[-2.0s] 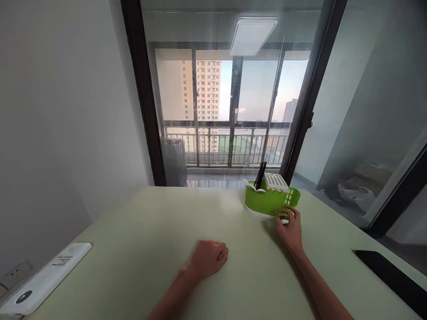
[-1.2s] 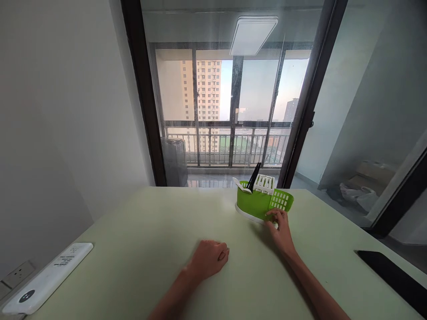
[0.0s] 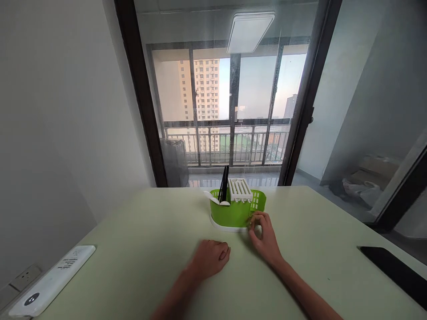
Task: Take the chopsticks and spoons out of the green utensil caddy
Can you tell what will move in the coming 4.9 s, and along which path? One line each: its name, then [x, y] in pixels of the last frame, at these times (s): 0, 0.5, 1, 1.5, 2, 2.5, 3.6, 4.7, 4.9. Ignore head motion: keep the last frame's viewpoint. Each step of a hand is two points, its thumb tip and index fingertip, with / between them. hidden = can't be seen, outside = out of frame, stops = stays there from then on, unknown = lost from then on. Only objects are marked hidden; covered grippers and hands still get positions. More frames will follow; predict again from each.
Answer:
bunch of black chopsticks: [223, 185] [223, 185] [226, 182] [226, 181] [215, 166] hidden [145, 255] hidden hidden
left hand: [227, 251]/[219, 260] [215, 197]/[206, 211] [234, 167]/[222, 166] [231, 166]/[227, 169] [207, 140]/[204, 144] unknown
right hand: [252, 227]/[252, 225] [243, 234]/[245, 241] [242, 235]/[246, 243] [241, 234]/[247, 242] [241, 235]/[247, 242] stops

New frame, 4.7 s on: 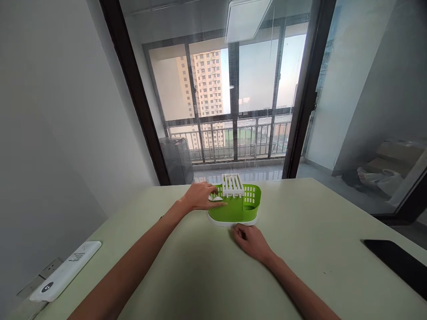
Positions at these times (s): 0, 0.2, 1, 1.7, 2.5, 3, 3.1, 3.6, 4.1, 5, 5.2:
bunch of white spoons: [214, 197] [215, 197] [216, 195] [214, 194] [214, 196] [208, 197] [207, 194] [171, 191] [167, 230] [169, 242] [169, 242]
left hand: [224, 206]/[219, 196] [223, 203]/[218, 197] [223, 200]/[218, 193] [220, 196]/[212, 193] [220, 199]/[214, 196] [216, 193]/[211, 188] [211, 185]/[205, 181] [172, 176]/[166, 192] [177, 209]/[165, 219] [188, 220]/[175, 225] [189, 218]/[179, 220]

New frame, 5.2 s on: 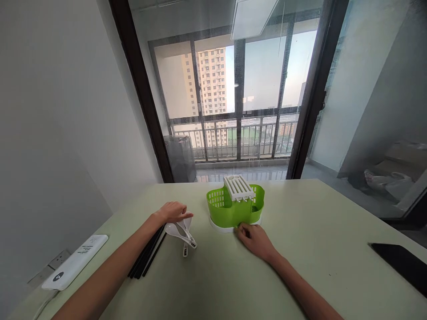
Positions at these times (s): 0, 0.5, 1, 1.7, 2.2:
green utensil caddy: [236, 205] [236, 205] [226, 200] [179, 193] [178, 194]
left hand: [193, 214]/[183, 216] [232, 179]/[230, 175] [237, 194]/[235, 184] [184, 191]/[183, 181] [211, 278]/[205, 285]

